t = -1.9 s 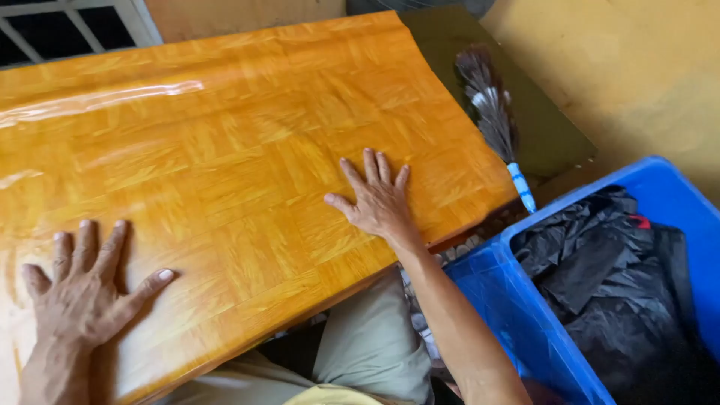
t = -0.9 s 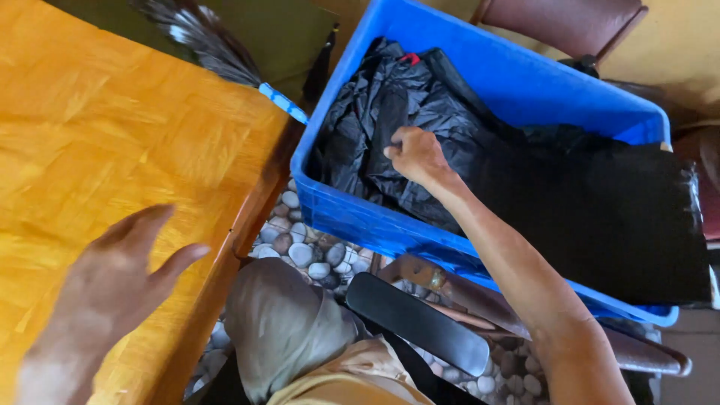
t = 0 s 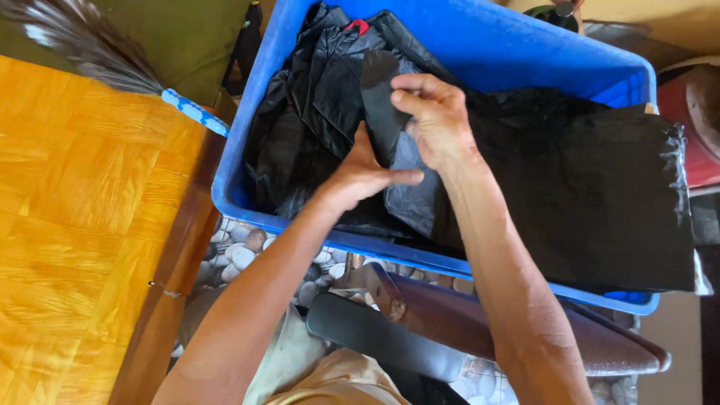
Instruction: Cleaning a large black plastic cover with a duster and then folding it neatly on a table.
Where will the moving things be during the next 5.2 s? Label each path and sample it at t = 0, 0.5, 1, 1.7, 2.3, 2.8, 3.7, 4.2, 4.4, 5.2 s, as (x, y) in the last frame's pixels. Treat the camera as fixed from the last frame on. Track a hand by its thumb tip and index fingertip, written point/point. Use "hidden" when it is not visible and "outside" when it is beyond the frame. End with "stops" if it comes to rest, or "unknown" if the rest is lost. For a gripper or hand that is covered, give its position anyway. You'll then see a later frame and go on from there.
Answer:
black plastic cover with red and silver stripes: (518, 180) (502, 175) (390, 123) outside outside outside outside outside outside outside
feather duster with blue handle: (107, 58) (107, 58) (107, 58) (91, 55) (76, 52) outside outside outside outside outside
left hand: (421, 175)/(359, 121) (369, 97)/(364, 76) (156, 65)/(112, 8) outside outside outside outside outside outside outside
right hand: (392, 95)/(394, 83) (334, 201)/(340, 172) (419, 137)/(426, 125) (84, 91)/(85, 76) (162, 119)/(184, 89) outside (47, 378)/outside outside outside outside

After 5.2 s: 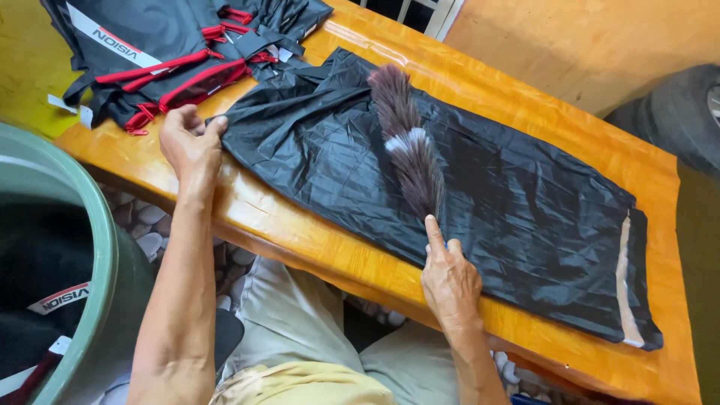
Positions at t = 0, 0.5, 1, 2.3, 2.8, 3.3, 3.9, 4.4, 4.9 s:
black plastic cover with red and silver stripes: (433, 191) (430, 179) (430, 179) (430, 179) (430, 179) (416, 170) (406, 185) (419, 172) (422, 228)
feather duster with blue handle: (413, 160) (295, 196) (528, 187) (686, 292) (693, 294) stops
left hand: (223, 121)/(195, 107) (354, 241)/(339, 228) (378, 222)/(344, 196) (395, 230)/(389, 179) (395, 228)/(388, 176) (398, 225)/(390, 172) (396, 227)/(390, 173) (358, 230)/(339, 182) (445, 95)/(452, 96)
right hand: (431, 250)/(428, 218) (398, 246)/(382, 222) (521, 269)/(533, 242) (684, 357)/(696, 348) (511, 159)/(532, 118) (503, 168)/(497, 178) (488, 175)/(485, 130) (496, 233)/(491, 234) (471, 310)/(467, 326)

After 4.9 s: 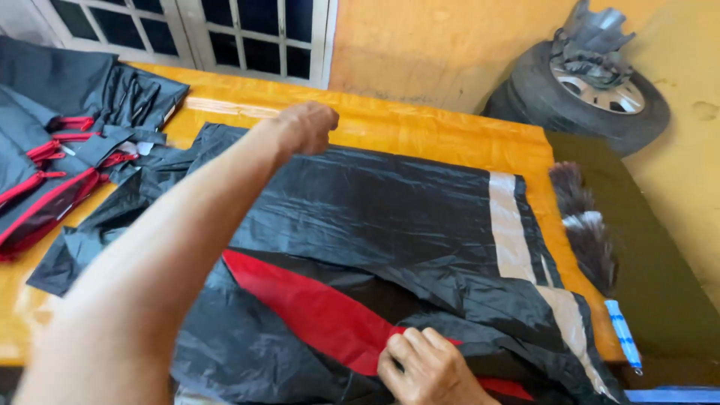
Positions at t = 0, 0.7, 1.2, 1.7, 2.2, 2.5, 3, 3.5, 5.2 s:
black plastic cover with red and silver stripes: (326, 276) (353, 243) (350, 228) (378, 230) (328, 232) stops
feather duster with blue handle: (589, 245) (589, 245) (589, 245) (589, 245) (589, 245) (586, 244) (327, 127) (520, 188) (317, 328)
left hand: (319, 133)/(329, 131) (341, 157)/(345, 145) (361, 135)/(356, 94) (383, 210)/(370, 175) (388, 216)/(371, 175) (374, 188)/(363, 154) (323, 195)/(294, 161) (320, 194)/(293, 159) (243, 173)/(257, 151)
right hand: (389, 348)/(393, 365) (392, 333)/(402, 356) (401, 347)/(404, 352) (396, 397)/(391, 370) (500, 323)/(491, 323) (603, 307)/(607, 302) (375, 216)/(368, 185) (522, 243)/(526, 225) (427, 388)/(400, 352)

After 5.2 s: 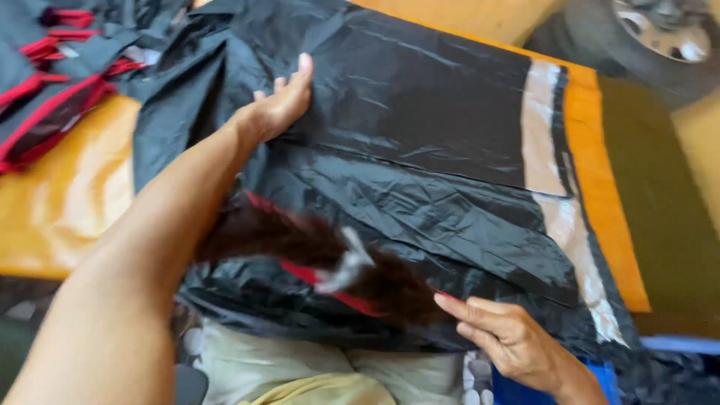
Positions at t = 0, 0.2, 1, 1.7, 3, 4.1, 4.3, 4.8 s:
feather duster with blue handle: (349, 270) (393, 233) (584, 136) (610, 148) (302, 278) (333, 50) (466, 73) (633, 169)
left hand: (264, 101)/(279, 77) (343, 105)/(304, 81) (359, 150)/(329, 89) (355, 131)/(326, 91) (327, 100)/(319, 88) (342, 131)/(316, 89) (346, 130)/(317, 87) unknown
right hand: (459, 332)/(433, 298) (483, 329)/(470, 288) (547, 263)/(560, 202) (568, 194)/(581, 168) (390, 354)/(367, 326) (381, 116)/(374, 91) (485, 151)/(483, 119) (626, 222)/(662, 210)

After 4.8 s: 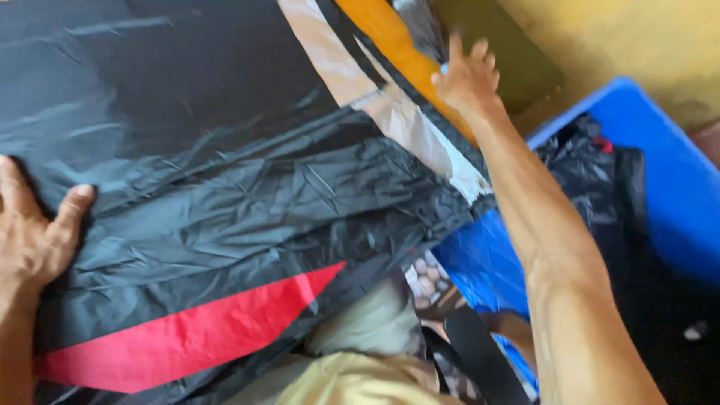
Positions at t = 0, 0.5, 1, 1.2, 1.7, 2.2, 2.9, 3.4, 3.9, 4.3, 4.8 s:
black plastic cover with red and silver stripes: (169, 197) (169, 197) (169, 197) (152, 220) (137, 230) (70, 322) (119, 167) (108, 138) (109, 136) (66, 150) (62, 174)
right hand: (437, 70)/(456, 39) (387, 313)/(381, 309) (391, 283)/(345, 252) (395, 282)/(351, 262) (385, 310)/(369, 285) (464, 191)/(350, 173) (205, 57)/(217, 32) (237, 65)/(256, 37) (166, 121)/(166, 81) (203, 212)/(178, 204) (185, 218)/(154, 219)

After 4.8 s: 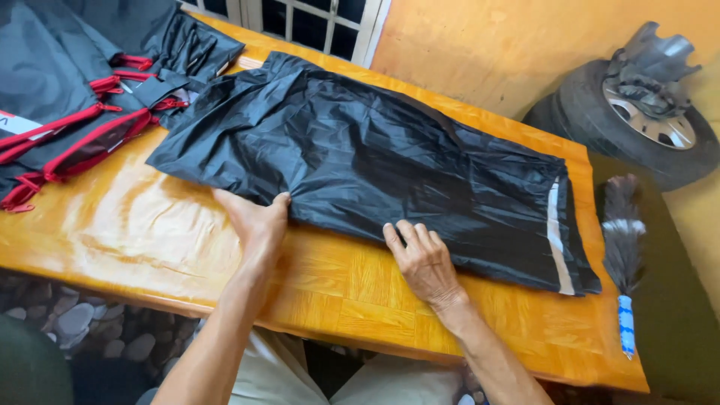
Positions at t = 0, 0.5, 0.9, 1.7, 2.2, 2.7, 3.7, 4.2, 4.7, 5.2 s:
black plastic cover with red and silver stripes: (377, 174) (359, 206) (353, 212) (368, 212) stops
feather duster with blue handle: (623, 247) (623, 247) (623, 247) (623, 247) (623, 247) (623, 247) (465, 236) (549, 275) (633, 315) (591, 244)
left hand: (287, 187)/(209, 179) (353, 203)/(336, 149) (365, 164)/(367, 138) (367, 170)/(368, 131) (373, 179)/(368, 134) (374, 178)/(367, 134) (367, 208)/(363, 162) stops
right hand: (400, 242)/(387, 228) (410, 222)/(423, 188) (419, 160)/(430, 151) (450, 156)/(467, 144) (474, 155)/(494, 143) (524, 213)/(528, 202) (478, 347)/(484, 304) (549, 387)/(551, 338) (598, 383)/(620, 351) (558, 352)/(576, 310)

